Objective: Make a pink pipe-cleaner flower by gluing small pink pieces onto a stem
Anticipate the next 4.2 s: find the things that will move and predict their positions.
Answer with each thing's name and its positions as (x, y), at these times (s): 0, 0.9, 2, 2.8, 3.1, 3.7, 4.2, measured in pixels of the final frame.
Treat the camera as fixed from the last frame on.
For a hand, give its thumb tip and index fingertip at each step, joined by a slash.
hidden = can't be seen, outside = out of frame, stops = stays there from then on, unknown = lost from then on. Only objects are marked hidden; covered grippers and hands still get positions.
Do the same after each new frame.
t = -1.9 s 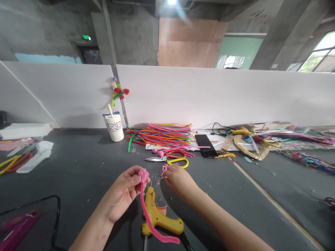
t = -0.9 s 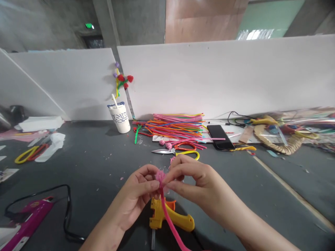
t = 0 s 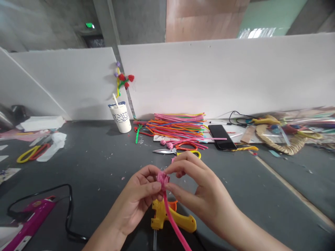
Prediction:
left hand: (166, 183)/(161, 177) (169, 190)/(162, 183) (171, 191)/(166, 181) (170, 190)/(166, 180) (166, 189)/(167, 181) (164, 192)/(166, 185) (165, 192)/(163, 183)
right hand: (168, 180)/(164, 178) (170, 182)/(171, 190) (172, 178)/(173, 186) (171, 180)/(169, 188) (173, 186)/(168, 190) (175, 193)/(171, 200) (177, 194)/(172, 202)

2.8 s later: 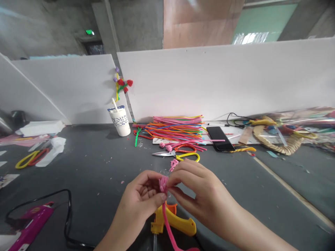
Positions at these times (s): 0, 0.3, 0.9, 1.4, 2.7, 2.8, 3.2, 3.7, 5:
pink pipe-cleaner flower with stem: (164, 187) (163, 188) (163, 192) (163, 191) (159, 195) (156, 191) (164, 192) (171, 201) (177, 194)
yellow hot glue gun: (169, 220) (169, 220) (169, 220) (169, 220) (174, 195) (168, 205) (176, 216) stops
left hand: (168, 192)/(165, 182) (165, 192)/(166, 184) (163, 195)/(164, 187) (164, 195)/(162, 186) (161, 190)/(157, 186) (162, 190)/(157, 186) (170, 195)/(163, 187) (169, 202)/(174, 188) (174, 204)/(181, 198)
right hand: (170, 183)/(167, 191) (171, 188)/(166, 193) (173, 195)/(170, 203) (175, 196)/(170, 204) (184, 202)/(178, 196) (182, 214)/(170, 205) (179, 194)/(175, 200) (172, 202)/(170, 207) (172, 204)/(167, 208)

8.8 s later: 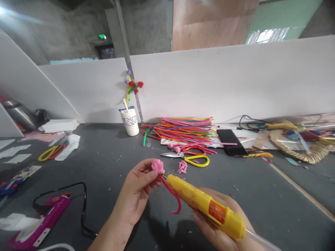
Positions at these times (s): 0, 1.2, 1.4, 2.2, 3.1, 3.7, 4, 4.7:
pink pipe-cleaner flower with stem: (158, 169) (160, 172) (162, 172) (173, 183) (175, 184) (171, 184) (173, 186) (175, 185)
yellow hot glue gun: (206, 205) (179, 216) stops
small pink pipe-cleaner piece: hidden (181, 165) (181, 166) (177, 181) (177, 182) hidden hidden hidden
left hand: (161, 171)/(159, 163) (161, 169)/(161, 165) (164, 172)/(164, 167) (177, 184)/(177, 178) (177, 186)/(178, 178) (173, 188)/(170, 173) (175, 192)/(173, 177) (179, 187)/(179, 181)
right hand: (191, 205)/(195, 219) (178, 168)/(179, 166) (184, 166)/(181, 170) (180, 180)/(179, 190) (181, 179)/(180, 189) (183, 186)/(180, 193) (183, 188)/(180, 197) (183, 182)/(185, 191)

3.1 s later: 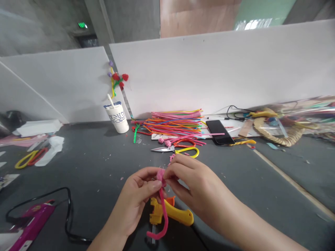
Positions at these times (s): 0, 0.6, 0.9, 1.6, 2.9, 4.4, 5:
pink pipe-cleaner flower with stem: (161, 179) (156, 181) (158, 183) (161, 181) (157, 183) (156, 188) (154, 179)
left hand: (164, 181)/(165, 173) (158, 184)/(155, 170) (160, 188)/(158, 173) (165, 182)/(166, 176) (160, 187)/(163, 176) (154, 196)/(159, 179) (158, 181)/(158, 172)
right hand: (167, 174)/(167, 184) (167, 182)/(164, 189) (166, 185)/(164, 194) (169, 177)/(170, 187) (166, 186)/(163, 195) (167, 198)/(157, 198) (170, 172)/(165, 179)

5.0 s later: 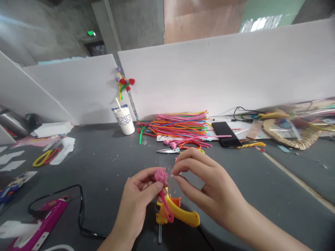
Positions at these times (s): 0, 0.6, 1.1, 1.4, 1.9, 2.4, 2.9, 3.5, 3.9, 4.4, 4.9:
pink pipe-cleaner flower with stem: (161, 179) (166, 183) (165, 182) (165, 182) (168, 181) (167, 182) (167, 179) (169, 178) (168, 175) (167, 176) (169, 173)
left hand: (165, 181)/(165, 173) (174, 186)/(171, 177) (173, 186)/(171, 176) (173, 186)/(170, 176) (167, 183)/(170, 172) (169, 184)/(163, 178) (167, 181)/(164, 172) (168, 180)/(163, 172) (172, 180)/(175, 189) (172, 179)/(172, 192) (169, 176)/(172, 177)
right hand: (177, 173)/(172, 179) (171, 177)/(169, 186) (171, 177)/(170, 186) (171, 176)/(171, 186) (176, 174)/(177, 182) (175, 174)/(174, 180) (171, 173)/(173, 176) (169, 172)/(169, 169) (168, 173)/(170, 170) (167, 174)/(169, 174) (171, 170)/(172, 168)

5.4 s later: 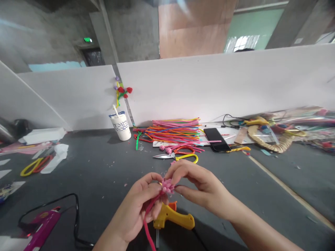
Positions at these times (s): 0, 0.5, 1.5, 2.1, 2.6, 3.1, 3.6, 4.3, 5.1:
pink pipe-cleaner flower with stem: (167, 188) (172, 194) (176, 194) (173, 189) (152, 172) (146, 169) (149, 172) (149, 173) (175, 190)
yellow hot glue gun: (170, 216) (170, 216) (170, 216) (170, 216) (165, 211) (199, 199) (193, 200) (193, 203) (198, 180)
left hand: (165, 184)/(164, 187) (171, 189)/(166, 189) (179, 198)/(181, 203) (173, 189)/(176, 190) (156, 175)/(150, 167) (152, 173)/(150, 173) (155, 177)/(153, 179) (155, 178)/(149, 184) (174, 200)/(171, 205)
right hand: (175, 188)/(171, 190) (177, 195)/(172, 188) (178, 195)/(174, 187) (179, 181)/(173, 179) (176, 219)/(168, 214) (181, 201)/(181, 205) (179, 201)/(187, 215) (179, 205)/(189, 218) (176, 185)/(181, 190)

